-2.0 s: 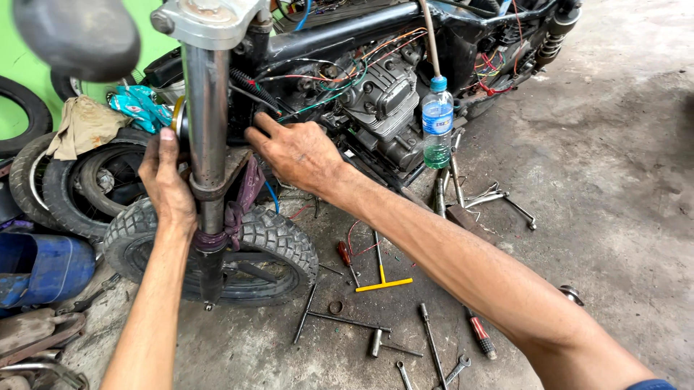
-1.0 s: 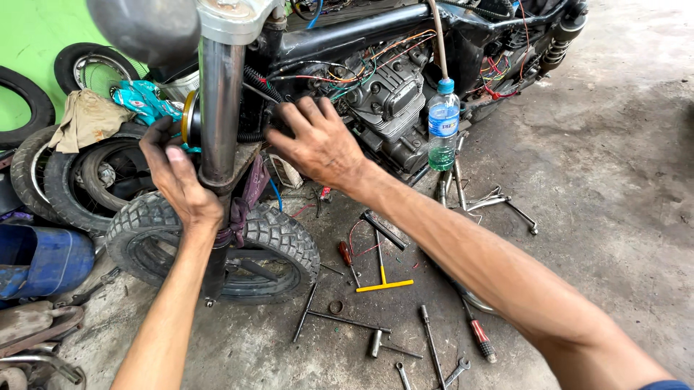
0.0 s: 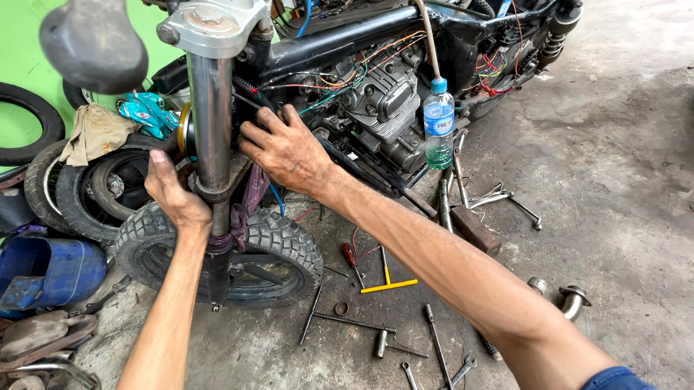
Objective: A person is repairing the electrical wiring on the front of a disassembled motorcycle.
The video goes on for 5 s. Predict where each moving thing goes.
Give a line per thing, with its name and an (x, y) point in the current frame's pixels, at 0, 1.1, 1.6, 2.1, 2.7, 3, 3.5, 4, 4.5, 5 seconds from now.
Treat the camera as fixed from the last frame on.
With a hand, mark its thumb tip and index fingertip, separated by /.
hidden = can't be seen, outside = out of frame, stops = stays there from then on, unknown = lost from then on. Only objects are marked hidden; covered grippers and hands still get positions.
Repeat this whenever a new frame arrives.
black corrugated wiring harness: (260, 100) (274, 110) (273, 105) (273, 104) (272, 105) (273, 111) (273, 111) (273, 111) (275, 107) (273, 105)
left hand: (157, 153)/(183, 132) (169, 164)/(150, 140) (280, 133)/(262, 115) (279, 126)/(271, 120) (282, 128)/(269, 120) (321, 148)/(323, 135) (295, 114)/(334, 109) (297, 124)/(317, 126) (278, 116)/(262, 122) (269, 107)/(267, 107)
right hand: (244, 142)/(246, 146) (288, 180)/(302, 173) (348, 163)/(355, 157) (345, 161)/(350, 158) (359, 159)/(367, 152) (369, 130)/(385, 134) (341, 163)/(327, 122) (309, 88)/(305, 75) (284, 86)/(279, 70) (281, 101)/(280, 95)

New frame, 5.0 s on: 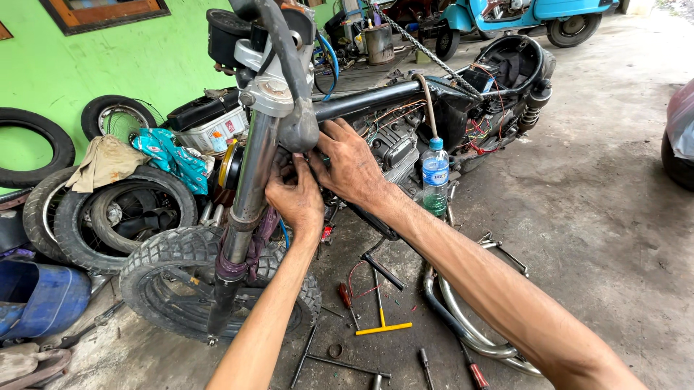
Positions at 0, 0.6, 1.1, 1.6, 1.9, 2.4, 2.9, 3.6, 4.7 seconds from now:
black corrugated wiring harness: (305, 155) (305, 155) (303, 157) (318, 143) (320, 144) (314, 147) (313, 141) (313, 133) (308, 144)
left hand: (299, 156)/(296, 156) (304, 154)/(299, 152) (304, 150)/(298, 153) (309, 137)/(296, 143) (300, 139)/(285, 146) (305, 137)/(297, 149) (305, 134)/(303, 146) (293, 116)/(289, 131) (303, 134)/(300, 138)

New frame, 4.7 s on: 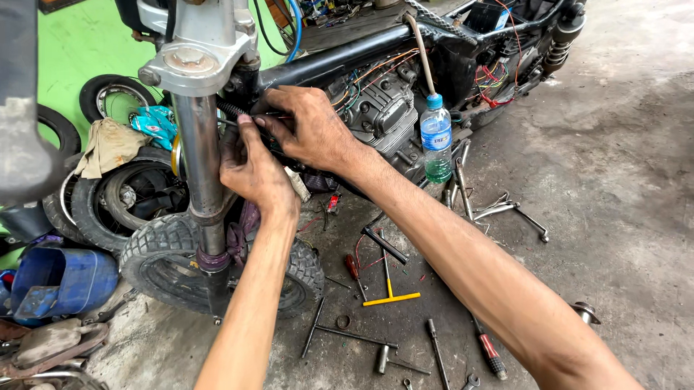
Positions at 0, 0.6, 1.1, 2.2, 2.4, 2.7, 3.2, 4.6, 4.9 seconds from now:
round black headlight with yellow lens: (179, 156) (179, 156) (179, 156) (240, 146) (243, 146) (244, 148) (247, 147) (182, 166) (182, 166)
black corrugated wiring harness: (256, 124) (257, 123) (252, 123) (257, 133) (256, 132) (254, 135) (257, 133) (252, 163) (275, 150)
left hand: (250, 111)/(251, 115) (251, 120)/(245, 119) (249, 122)/(246, 123) (217, 129)/(210, 125) (214, 136)/(207, 125) (223, 132)/(216, 123) (228, 123)/(222, 120) (235, 164)/(256, 167) (232, 166)/(248, 173)
right hand: (259, 119)/(259, 118) (256, 119)/(261, 120) (256, 120)/(257, 118) (254, 118)/(251, 110) (248, 122)/(248, 116) (249, 120)/(248, 116) (249, 120)/(246, 118) (260, 161)/(273, 165) (260, 160)/(271, 162)

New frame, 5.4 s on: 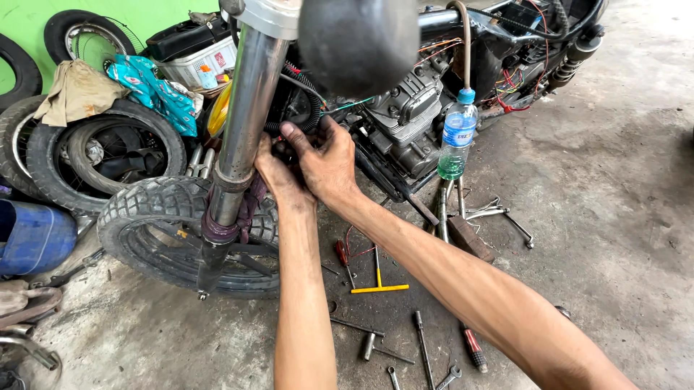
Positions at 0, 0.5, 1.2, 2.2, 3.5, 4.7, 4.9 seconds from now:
round black headlight with yellow lens: (221, 109) (221, 109) (221, 109) (221, 109) (221, 109) (214, 126) (214, 124)
black corrugated wiring harness: (313, 112) (316, 107) (311, 122) (305, 108) (311, 97) (305, 109) (308, 110)
left hand: (261, 120)/(279, 129) (267, 121)/(287, 129) (266, 116)/(286, 125) (262, 186)/(263, 187) (324, 98)/(310, 109) (230, 105)/(222, 101) (226, 105)/(225, 96)
right hand: (280, 127)/(293, 132) (290, 125)/(300, 124) (295, 130)/(300, 131) (289, 141)/(293, 144) (334, 121)/(330, 108) (302, 151)/(298, 145) (302, 155)/(291, 142)

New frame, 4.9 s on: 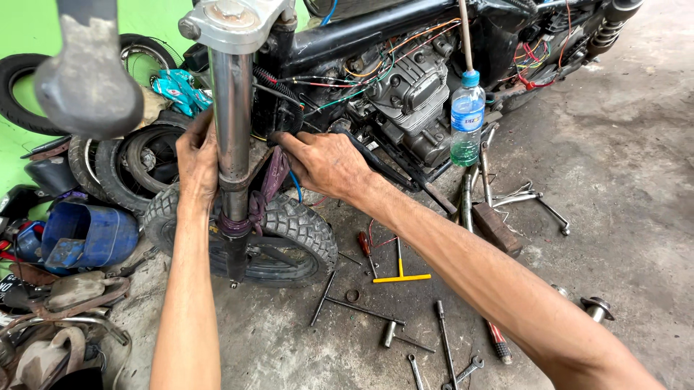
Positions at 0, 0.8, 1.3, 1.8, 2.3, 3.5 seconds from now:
round black headlight with yellow lens: (211, 130) (206, 132) (210, 115) (224, 108) (211, 123) (188, 125)
left hand: (221, 112)/(223, 103) (213, 115)/(221, 98) (213, 101)/(224, 105) (238, 103)/(234, 79) (194, 100)/(203, 88) (153, 107)/(181, 115)

